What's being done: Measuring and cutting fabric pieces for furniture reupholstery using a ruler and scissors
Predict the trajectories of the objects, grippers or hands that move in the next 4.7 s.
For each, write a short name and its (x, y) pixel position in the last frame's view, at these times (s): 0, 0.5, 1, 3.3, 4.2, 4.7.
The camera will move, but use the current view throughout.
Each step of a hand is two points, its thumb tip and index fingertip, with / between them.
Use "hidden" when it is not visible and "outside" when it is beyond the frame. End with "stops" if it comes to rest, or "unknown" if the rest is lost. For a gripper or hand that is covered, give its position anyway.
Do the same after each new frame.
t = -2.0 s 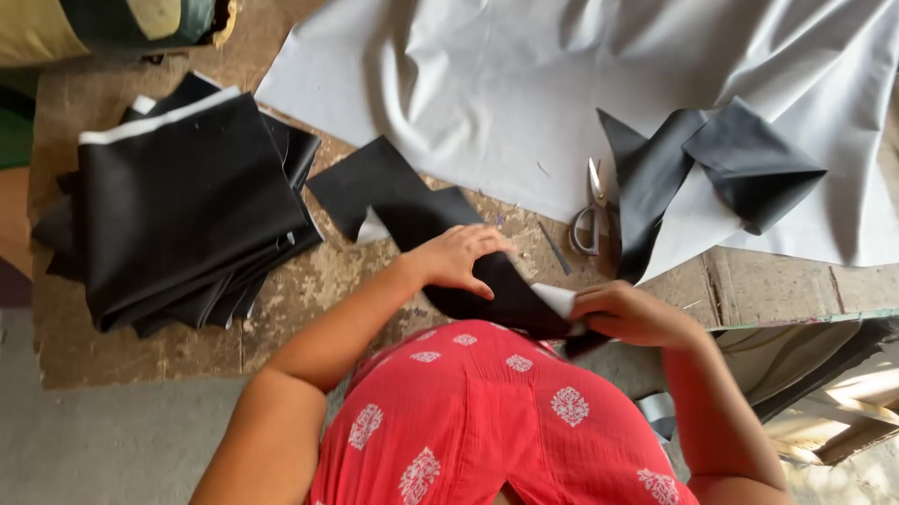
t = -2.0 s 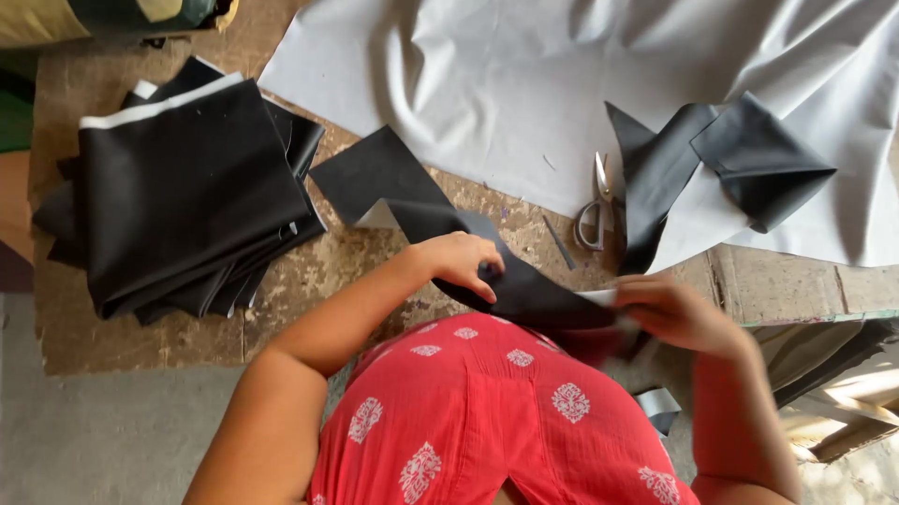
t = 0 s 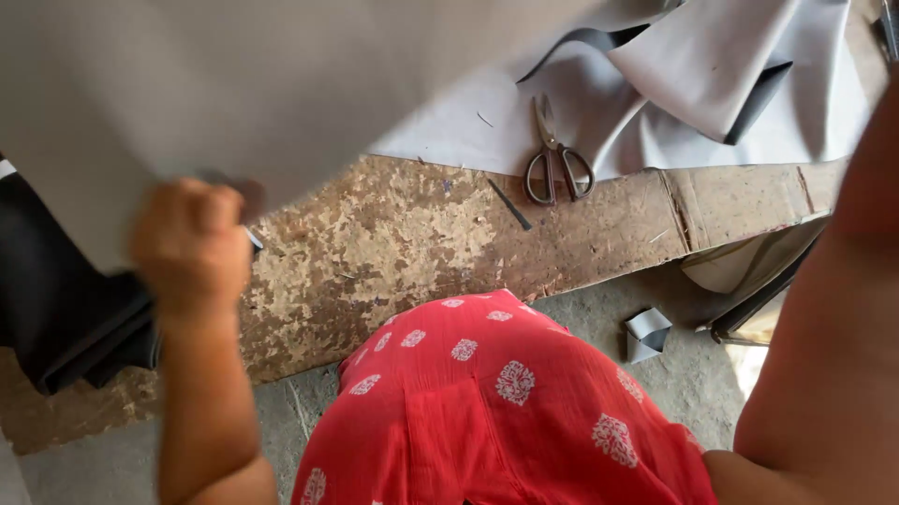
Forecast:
long grey-backed black leatherette strip: (309, 77) (492, 190) (457, 201) (460, 182) stops
yellow ruler: hidden hidden hidden outside (733, 119) (596, 311)
dark-handled scissors: (553, 151) (553, 151) (549, 190) (648, 178) stops
left hand: (205, 197)/(230, 209) (370, 331)/(376, 331) (378, 350)/(363, 334) (474, 368)/(463, 373) (427, 200)/(429, 201) (453, 136)/(459, 129)

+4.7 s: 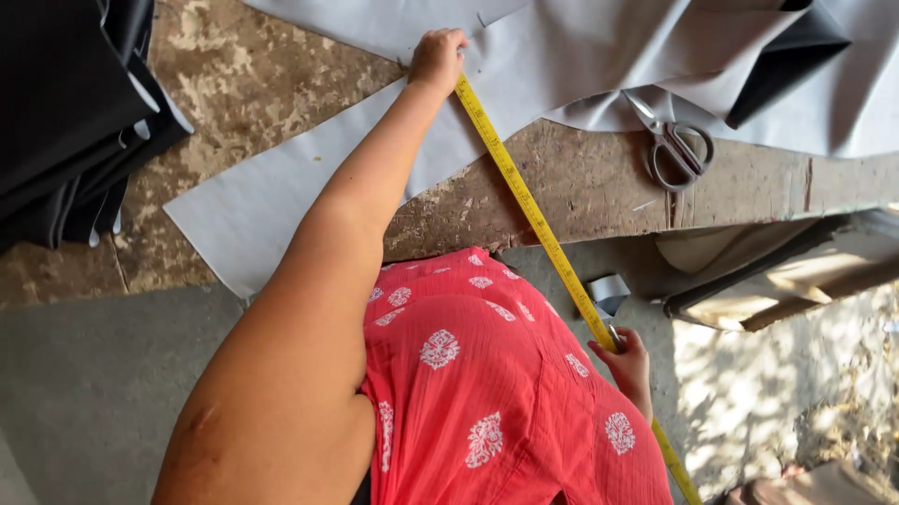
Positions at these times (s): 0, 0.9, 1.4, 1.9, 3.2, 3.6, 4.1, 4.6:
long grey-backed black leatherette strip: (457, 119) (457, 119) (457, 119) (457, 119) (469, 100) (419, 129) stops
yellow ruler: (569, 278) (573, 266) (552, 156) (442, 126) (443, 119) (448, 117) (436, 123) (457, 119)
black pen: (615, 337) (623, 323) (681, 205) (507, 87) (754, 49) outside (429, 116) (420, 126)
left hand: (457, 51)/(466, 44) (458, 51)/outside (182, 234)/(141, 234) (201, 280)/(196, 282) (187, 273)/(172, 269) (185, 276)/(174, 269) (195, 273)/(181, 272) (194, 274)/(180, 273)
right hand: (588, 344)/(607, 334) (597, 328)/(603, 324) (659, 215)/(666, 190) (503, 102)/(486, 84) (745, 76)/(779, 77) (731, 40)/outside (390, 104)/(398, 127) (394, 135)/(388, 139)

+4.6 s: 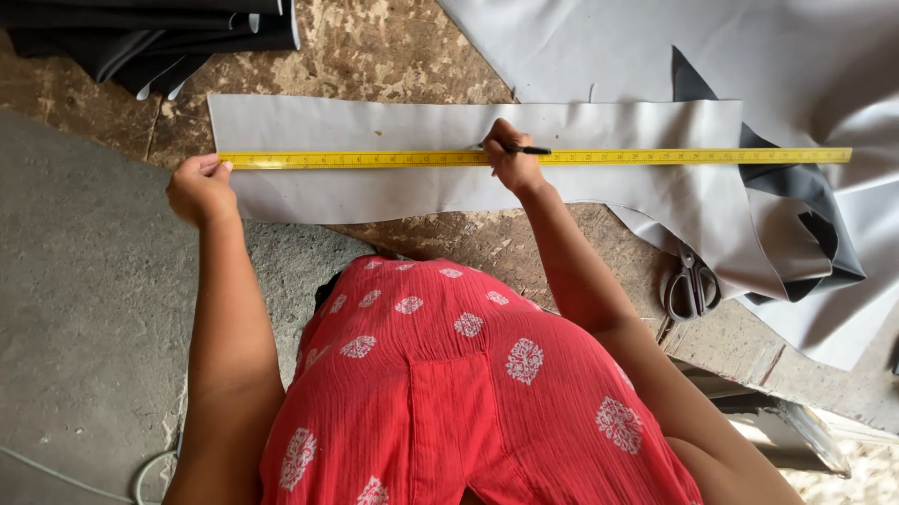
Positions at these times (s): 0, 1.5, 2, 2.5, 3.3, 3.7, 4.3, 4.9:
yellow ruler: (541, 157) (539, 145) (359, 219) (346, 220) (327, 210) stops
black pen: (517, 149) (676, 146) (487, 242) (541, 256) (546, 249) (547, 243) (261, 179) (519, 229)
left hand: (228, 167)/(216, 159) (216, 157)/(209, 144) (239, 203)/(180, 217) (279, 219)/(266, 220) (270, 202)/(257, 213) stops
right hand: (489, 144)/(482, 144) (635, 154)/(651, 121) (458, 228)/(461, 224) (516, 226)/(518, 222) (521, 221)/(528, 214) (522, 219)/(528, 210) (230, 184)/(234, 190) (487, 215)/(486, 220)

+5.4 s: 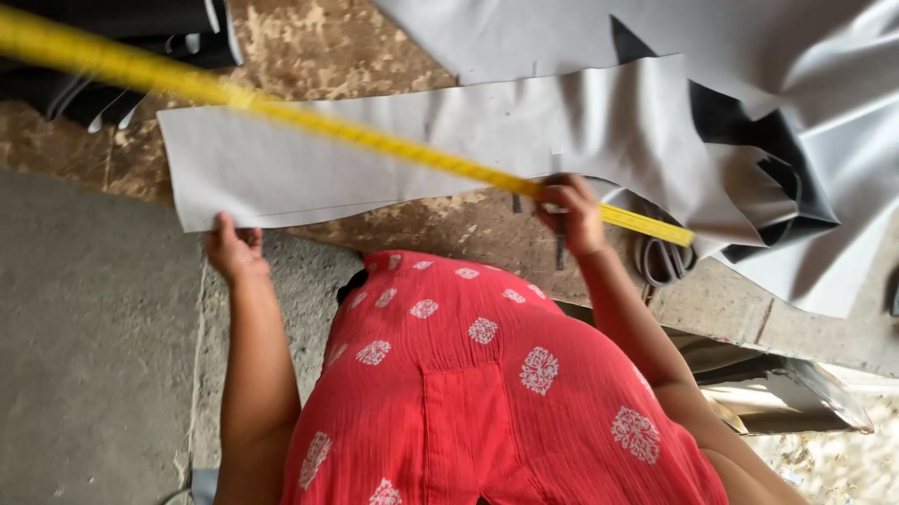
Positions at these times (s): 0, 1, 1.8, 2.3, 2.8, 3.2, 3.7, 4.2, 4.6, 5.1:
long grey-backed black leatherette strip: (485, 140) (484, 148) (478, 151) (471, 148) (462, 148) (466, 139) (472, 137) (592, 130) stops
rectangular grey-backed black leatherette piece: hidden hidden hidden hidden hidden hidden hidden (316, 51) (366, 17) (371, 17)
yellow ruler: (372, 140) (677, 112) stops
dark-handled scissors: (660, 250) (665, 229) (496, 283) (441, 230) (430, 220) (421, 192) (422, 163) (499, 141) (470, 209) (461, 193)
black pen: (559, 231) (584, 240) stops
left hand: (219, 208)/(218, 220) (422, 210)/(422, 179) (408, 192)/(414, 194) (403, 190)/(407, 194) (401, 189)/(401, 191) (399, 188)/(396, 192) (397, 195)/(394, 197) outside (407, 135)/(405, 105) (415, 126)/(411, 101)
right hand: (533, 201)/(537, 196) (648, 251)/(676, 233) (477, 283)/(484, 282) (425, 227)/(433, 237) (418, 215)/(425, 237) (407, 181)/(413, 210) (405, 142)/(419, 166) (492, 134)/(493, 151) (457, 207)/(463, 219) (454, 175)/(451, 197)

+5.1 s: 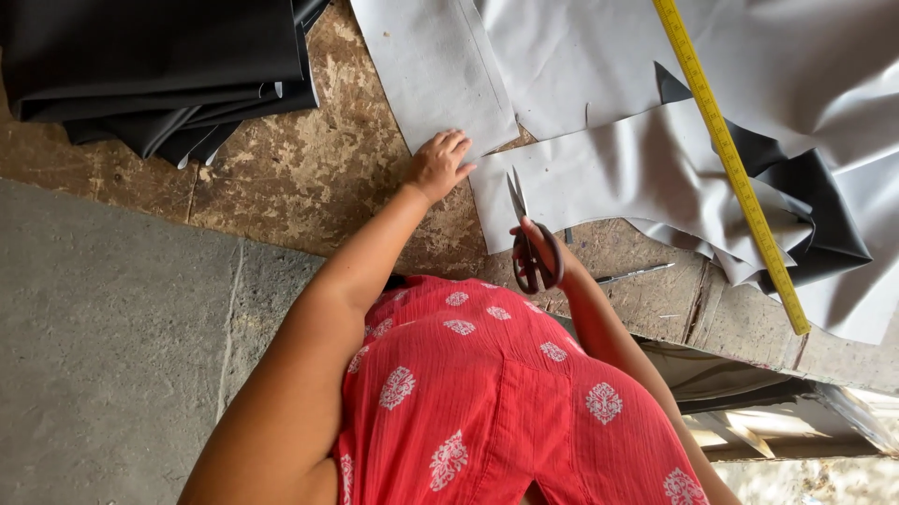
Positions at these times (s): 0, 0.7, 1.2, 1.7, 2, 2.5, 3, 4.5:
rectangular grey-backed black leatherette piece: (438, 67) (434, 75) (441, 115) (446, 126) (446, 132) (450, 148) (450, 153) (453, 185)
dark-handled scissors: (527, 231) (520, 206) (521, 245) (522, 248) (521, 245) (521, 234) (514, 216) (514, 171)
left hand: (473, 165)/(470, 142) (481, 156)/(488, 153) (488, 204)/(494, 200) (491, 221)/(499, 216) (492, 228)/(499, 222) (496, 248)/(498, 244) (489, 259)/(496, 251) (477, 299)/(490, 282)
right hand: (521, 215)/(510, 233) (507, 191)/(504, 209) (506, 231)/(507, 248) (503, 232)/(507, 251) (507, 230)/(508, 247) (501, 219)/(507, 238) (502, 202)/(506, 221) (491, 152)/(494, 167)

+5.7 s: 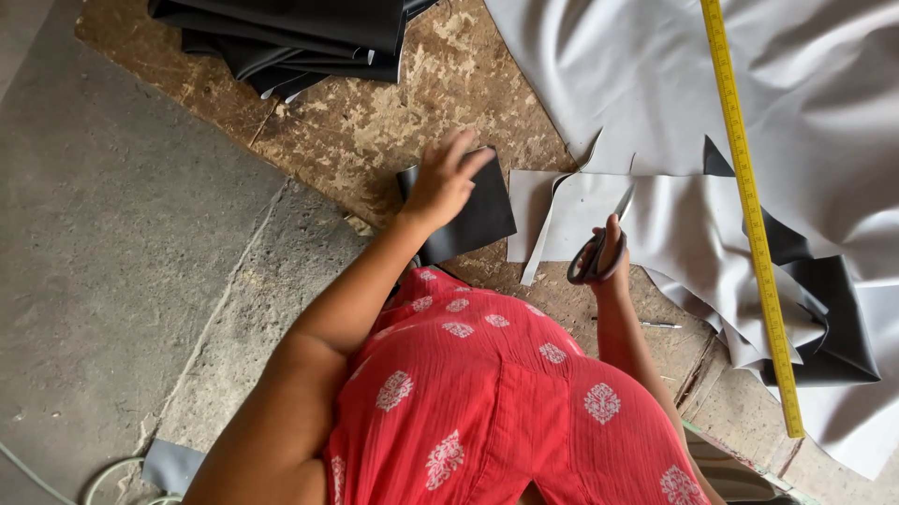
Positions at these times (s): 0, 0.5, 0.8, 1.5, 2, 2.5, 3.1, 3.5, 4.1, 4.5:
rectangular grey-backed black leatherette piece: (466, 210) (462, 203) (501, 217) (549, 227) (557, 246) (581, 220) (584, 222) (581, 217) (563, 215) (555, 223)
dark-handled scissors: (607, 238) (606, 242) (608, 210) (670, 214) (660, 248) (638, 266) (603, 266) (599, 264) (599, 268) (599, 276)
left hand: (470, 181)/(491, 148) (432, 203)/(415, 190) (466, 203)/(464, 181) (500, 218)/(497, 203) (579, 236)/(576, 224) (585, 216)/(566, 182) (586, 198)/(576, 171) (586, 191)/(571, 171) (575, 193)/(583, 163) (570, 207)/(579, 173)
right hand: (614, 214)/(591, 231) (587, 235)/(593, 241) (580, 211)/(592, 197) (619, 211)/(653, 201) (608, 235)/(647, 230) (624, 259)/(622, 243) (585, 261)/(582, 250) (582, 264)/(576, 254) (571, 271)/(575, 255) (569, 283)/(576, 267)

